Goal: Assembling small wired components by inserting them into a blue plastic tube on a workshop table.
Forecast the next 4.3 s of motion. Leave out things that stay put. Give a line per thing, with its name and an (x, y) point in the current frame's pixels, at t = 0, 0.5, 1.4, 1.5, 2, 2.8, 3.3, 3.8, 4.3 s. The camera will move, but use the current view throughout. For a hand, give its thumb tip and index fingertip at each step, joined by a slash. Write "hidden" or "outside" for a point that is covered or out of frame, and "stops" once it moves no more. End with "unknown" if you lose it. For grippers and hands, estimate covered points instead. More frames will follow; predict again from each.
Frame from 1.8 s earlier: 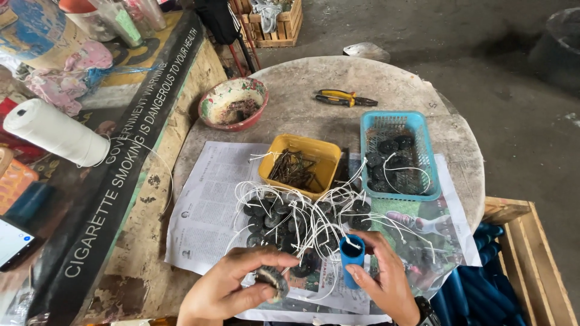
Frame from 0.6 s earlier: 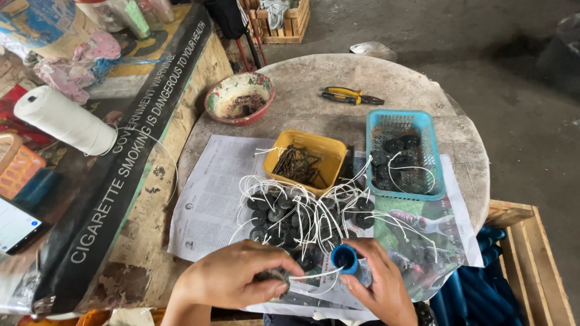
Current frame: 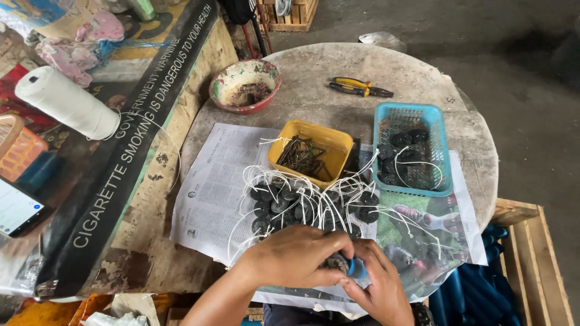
blue plastic tube: (354, 267) (359, 256) (357, 258) (357, 258) (364, 252) (407, 237) (380, 241) (378, 254) (375, 260)
dark round disc with white string: (335, 264) (347, 244) (351, 241) (349, 242) (377, 227) (445, 210) hidden hidden hidden
left hand: (342, 277)/(345, 253) (353, 267)/(340, 222) (348, 257)/(349, 236) (348, 258)/(350, 239) (352, 265)/(344, 217) (371, 254)/(358, 239) (362, 228)/(357, 227) (374, 239)/(366, 237) (385, 242)/(382, 241)
right hand: (342, 276)/(345, 252) (352, 262)/(355, 232) (348, 265)/(367, 227) (348, 265)/(363, 229) (374, 250)/(381, 221) (446, 229)/(436, 217) (404, 245)/(387, 248) (389, 281)/(398, 243) (380, 263)/(377, 249)

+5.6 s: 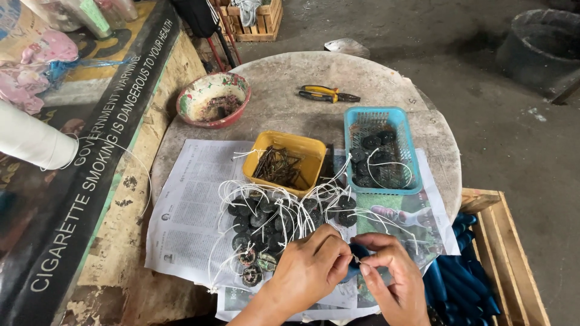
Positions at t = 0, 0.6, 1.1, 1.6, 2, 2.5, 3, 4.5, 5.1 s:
blue plastic tube: (354, 261) (360, 280) (356, 279) (353, 288) (357, 276) (354, 270) stops
rusty metal nail: hidden hidden hidden hidden hidden (336, 260) (347, 268) (344, 261) (345, 263)
left hand: (342, 248)/(341, 256) (348, 252)/(346, 255) (331, 216)/(333, 220) (278, 164)/(269, 164) (280, 171)/(276, 174) (322, 262)/(322, 260) (334, 264)/(327, 275) (335, 262)/(323, 267) (326, 259)/(328, 281)
right hand: (365, 265)/(362, 266) (372, 269)/(369, 271) (370, 267)/(364, 268) (353, 282)/(351, 282) (367, 267)/(363, 263) (368, 249)/(357, 252) (370, 251)/(361, 255) (351, 274)/(345, 254) (348, 280)/(351, 250)

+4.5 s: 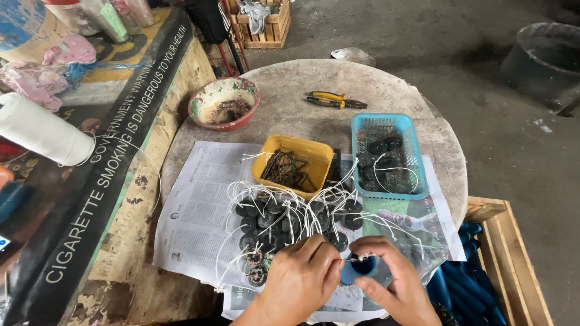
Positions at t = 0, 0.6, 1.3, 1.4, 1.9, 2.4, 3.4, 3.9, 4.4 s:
blue plastic tube: (360, 267) (360, 269) (361, 268) (359, 267) (359, 269) (361, 270) (383, 249) (365, 258) (376, 283)
dark round disc with white string: hidden hidden hidden hidden hidden hidden (324, 261) (334, 256) (369, 271)
rusty metal nail: (352, 259) (352, 263) (359, 266) (357, 264) (358, 266) (359, 268) hidden hidden hidden
left hand: (343, 260)/(331, 265) (333, 258)/(335, 280) (344, 259)/(342, 275) (344, 257)/(337, 275) (350, 259)/(330, 277) (349, 261)/(331, 280) (333, 290)/(320, 238) (345, 277)/(334, 235) (363, 289)/(376, 249)
right hand: (358, 273)/(352, 254) (355, 280)/(358, 251) (360, 279)/(355, 250) (370, 272)/(361, 251) (370, 263)/(362, 263) (370, 272)/(363, 264) (434, 245)/(427, 224) (392, 254)/(375, 245) (371, 294)/(375, 247)

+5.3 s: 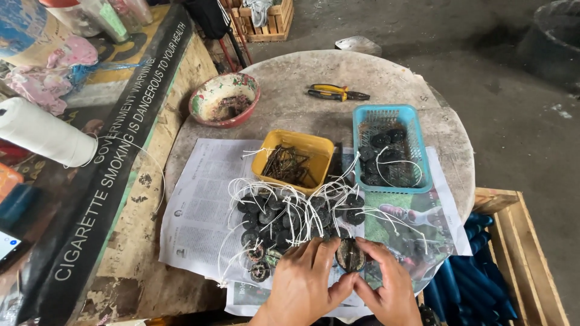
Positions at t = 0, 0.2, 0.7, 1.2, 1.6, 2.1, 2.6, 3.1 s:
blue plastic tube: (348, 266) (354, 268) (361, 264) (364, 261) (367, 263) (367, 269) (357, 269) hidden
left hand: (355, 272)/(336, 243) (349, 272)/(336, 241) (345, 272)/(337, 244) (331, 258)/(333, 247) (331, 255)/(334, 248) (332, 261)/(334, 243) (354, 275)/(337, 239) (355, 275)/(339, 241)
right hand: (354, 274)/(359, 242) (354, 275)/(357, 239) (355, 272)/(349, 238) (350, 271)/(346, 239) (354, 273)/(347, 241) (356, 280)/(349, 239) (343, 276)/(344, 238) (350, 279)/(342, 241)

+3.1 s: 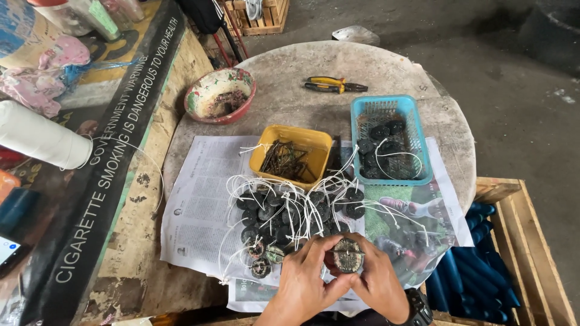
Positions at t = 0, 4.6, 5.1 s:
right hand: (350, 275)/(341, 237) (410, 151)/(402, 147) unknown

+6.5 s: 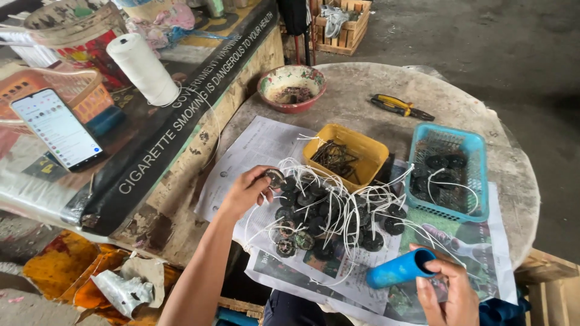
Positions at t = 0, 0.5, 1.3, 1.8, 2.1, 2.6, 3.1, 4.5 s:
blue plastic tube: (401, 269) (387, 264) (389, 293) (389, 292) (406, 275) (408, 280) hidden (450, 267)
dark round disc with white string: (274, 178) (290, 187) (393, 180) (397, 240) (353, 248) (394, 268) (402, 263) (491, 245)
left hand: (268, 180)/(278, 173) (282, 179)/(295, 176) (389, 174)/(397, 166) (394, 235)/(404, 224) (355, 238)/(364, 229) (403, 270)/(408, 257) (410, 284)/(396, 239) (392, 282)/(390, 251)
right hand: (422, 276)/(428, 268) (387, 272)/(407, 235) (398, 272)/(393, 240) (399, 267)/(396, 234) (413, 270)/(420, 236) (393, 288)/(404, 260) (395, 286)/(413, 248) (493, 266)/(485, 250)

